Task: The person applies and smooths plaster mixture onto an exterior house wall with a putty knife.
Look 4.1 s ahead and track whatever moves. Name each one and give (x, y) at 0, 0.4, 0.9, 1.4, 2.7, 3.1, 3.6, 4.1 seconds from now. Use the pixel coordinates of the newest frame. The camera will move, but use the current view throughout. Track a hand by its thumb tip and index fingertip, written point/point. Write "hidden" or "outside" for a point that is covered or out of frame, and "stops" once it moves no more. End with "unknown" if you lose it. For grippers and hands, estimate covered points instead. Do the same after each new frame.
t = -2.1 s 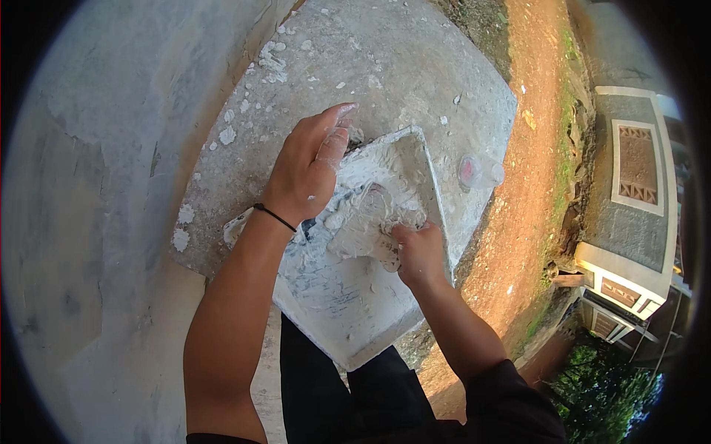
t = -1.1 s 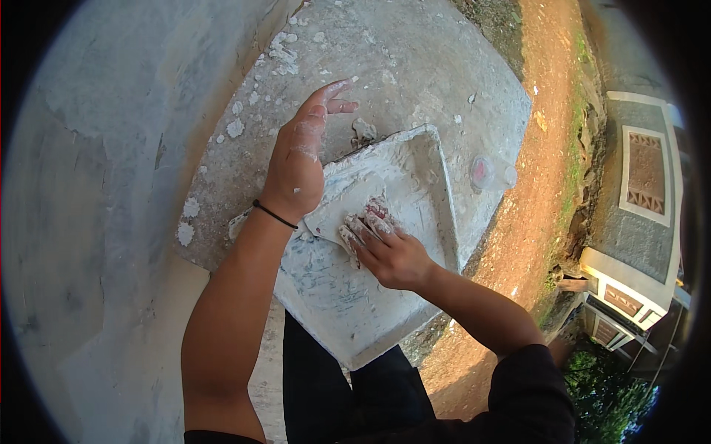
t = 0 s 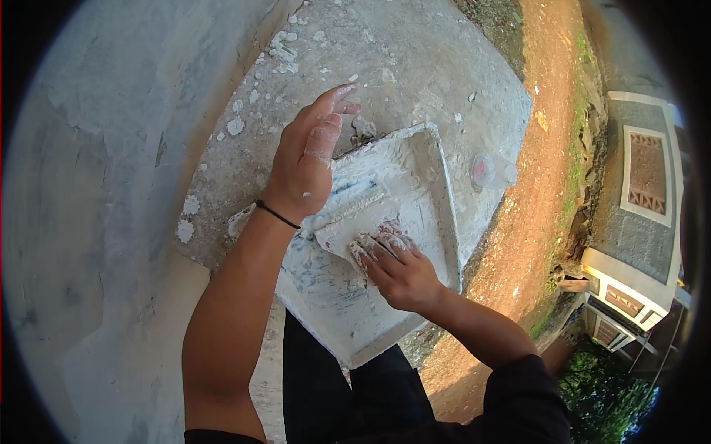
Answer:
wide red putty knife coated in plaster: (362, 230) (363, 239) (351, 226) (344, 243) hidden hidden hidden hidden
left hand: (332, 118)/(351, 86) (333, 119)/(350, 90) (339, 121)/(357, 92) (358, 136)/(368, 97) unknown
right hand: (377, 274)/(364, 255) (381, 282)/(368, 262) (369, 266)/(351, 246) (368, 274)/(362, 267) unknown

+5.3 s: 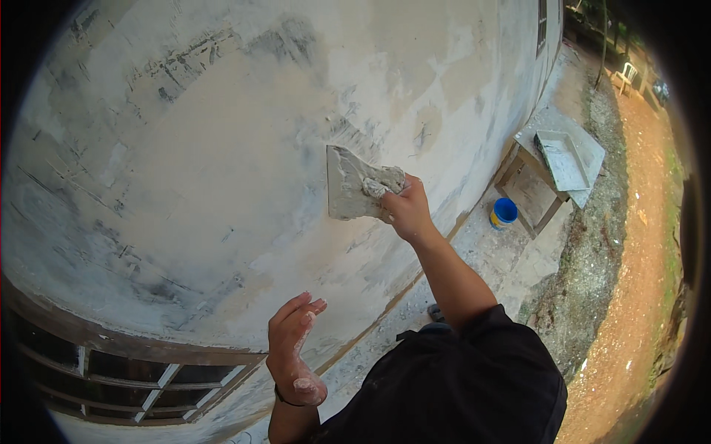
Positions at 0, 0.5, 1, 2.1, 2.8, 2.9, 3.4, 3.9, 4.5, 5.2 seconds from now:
wide red putty knife coated in plaster: (358, 185) (399, 149) (298, 218) (316, 198) (393, 152) (398, 152) (324, 187) (359, 176) (297, 209) (355, 165)
left hand: (299, 383)/(307, 307) (328, 340)/(334, 269) (299, 372)/(309, 307) (283, 367)/(293, 310) (349, 310)/(343, 243) (350, 312)/(344, 244) (263, 390)/(249, 330) (320, 345)/(302, 269) (269, 390)/(251, 330) (300, 366)/(288, 301)
right hand: (376, 194)/(363, 180) (402, 173)/(399, 153) (308, 250)/(301, 227) (318, 231)/(313, 211) (416, 158)/(415, 144) (418, 162)/(417, 147) (322, 220)/(324, 193) (387, 184)/(371, 169) (297, 246)/(293, 221) (377, 169)/(370, 153)

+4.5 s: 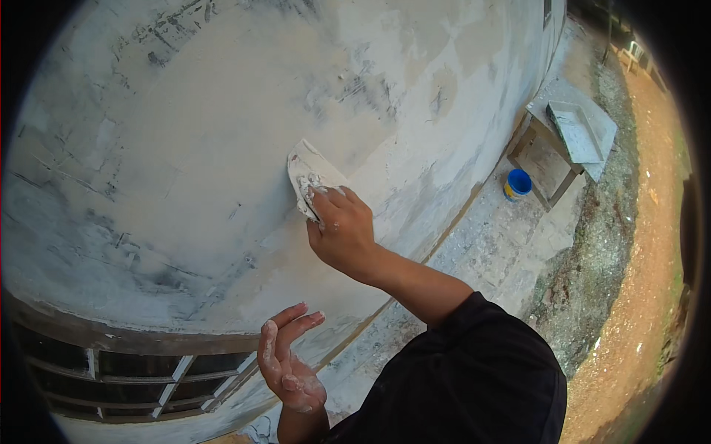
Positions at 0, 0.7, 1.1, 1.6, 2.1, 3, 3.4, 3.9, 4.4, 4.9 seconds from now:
wide red putty knife coated in plaster: (311, 178) (371, 129) (434, 105) (329, 214) (332, 236) (365, 191) (318, 218) (272, 294) (351, 214) (253, 317)
left hand: (289, 381)/(267, 314) (324, 352)/(308, 278) (367, 299)/(359, 225) (287, 403)/(271, 352) (312, 390)/(293, 333) (294, 374)/(280, 321) (259, 411)/(244, 366) (287, 420)/(258, 365) (296, 410)/(271, 352) (262, 434)/(232, 393)
right hand: (313, 218)/(307, 191) (395, 133)/(387, 117) (452, 114)/(448, 96) (322, 247)/(324, 227) (353, 241)/(340, 228) (355, 217)/(362, 200) (305, 246)/(314, 232) (278, 324)/(277, 310) (344, 245)/(349, 234) (262, 345)/(254, 327)

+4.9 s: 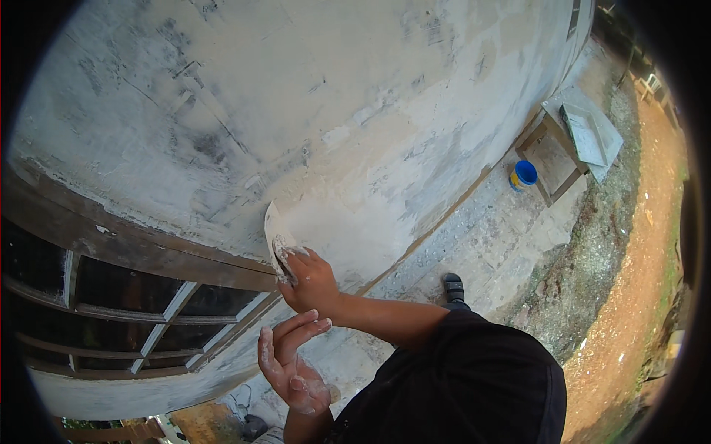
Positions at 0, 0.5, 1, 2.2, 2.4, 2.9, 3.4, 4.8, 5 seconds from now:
wide red putty knife coated in plaster: (279, 240) (363, 168) (409, 145) (423, 139) (371, 149) (247, 246) (302, 173) (264, 211) (285, 183)
left hand: (295, 375)/(258, 317) (402, 270)/(362, 205) (353, 336)/(319, 262) (356, 321)/(325, 245) (314, 353)/(285, 286) (255, 402)/(222, 347) (309, 348)/(269, 280) (276, 363)/(240, 300) (303, 335)/(267, 265)
right hand: (283, 275)/(280, 251) (382, 173)/(379, 157) (412, 163)/(410, 150) (435, 151)/(429, 137) (371, 178)/(372, 159) (258, 275)/(249, 260) (334, 167)/(332, 157) (291, 213)/(289, 202) (317, 180)/(319, 169)

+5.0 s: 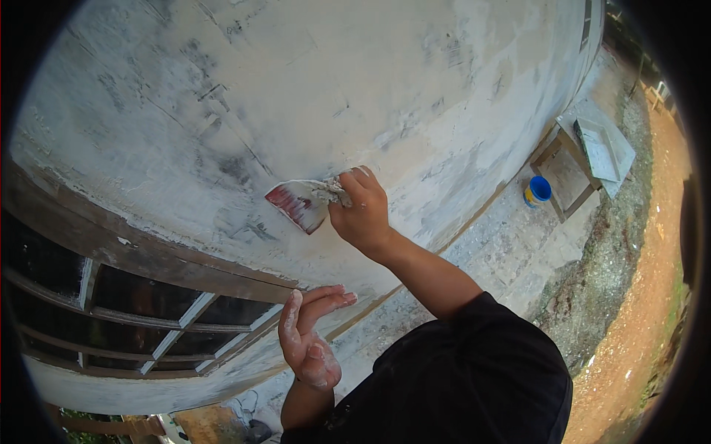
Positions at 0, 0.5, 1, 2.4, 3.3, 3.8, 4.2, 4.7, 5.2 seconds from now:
wide red putty knife coated in plaster: (304, 201) (391, 171) (250, 251) (351, 243) (267, 221) (316, 280) (278, 232) (262, 177) (270, 189)
left hand: (321, 349)/(288, 283) (287, 358)/(259, 296) (234, 402)/(211, 355) (266, 398)/(247, 346) (273, 387)/(265, 344) (289, 406)/(271, 361) (269, 419)/(249, 376) (268, 402)/(250, 357) (273, 396)/(253, 349)
right hand: (335, 198)/(338, 188) (401, 188)/(407, 173) (251, 281)/(254, 278) (365, 253)/(371, 246) (282, 254)/(272, 241) (335, 298)/(324, 288) (304, 225)/(292, 222) (289, 185)/(286, 164) (293, 206)/(294, 186)

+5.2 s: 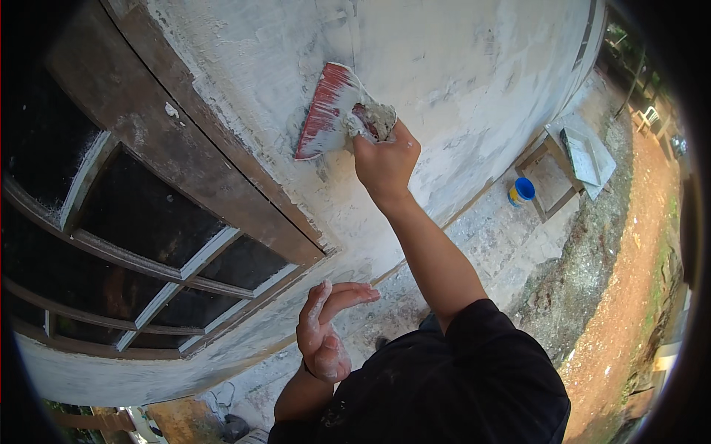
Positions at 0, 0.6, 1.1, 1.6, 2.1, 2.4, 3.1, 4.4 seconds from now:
wide red putty knife coated in plaster: (339, 113) (465, 210) (591, 212) (600, 175) (592, 161) (589, 155) (576, 149) (576, 150)
small blue bucket with yellow label: (521, 191) (521, 191) (521, 191) (521, 191) (510, 208) (518, 202) (545, 174) (575, 124)
left hand: (337, 340)/(318, 272) (427, 290)/(416, 226) (595, 193)/(596, 189) (555, 166)/(555, 166) (507, 210)/(500, 212) (497, 211)/(494, 213) (540, 179)/(532, 179) (567, 124)/(558, 116)
right hand: (359, 132)/(365, 114) (478, 218)/(479, 212) (599, 220)/(596, 215) (604, 177)/(604, 177) (592, 160)/(595, 161) (591, 155)/(592, 155) (581, 155)/(578, 151) (582, 157)/(579, 152)

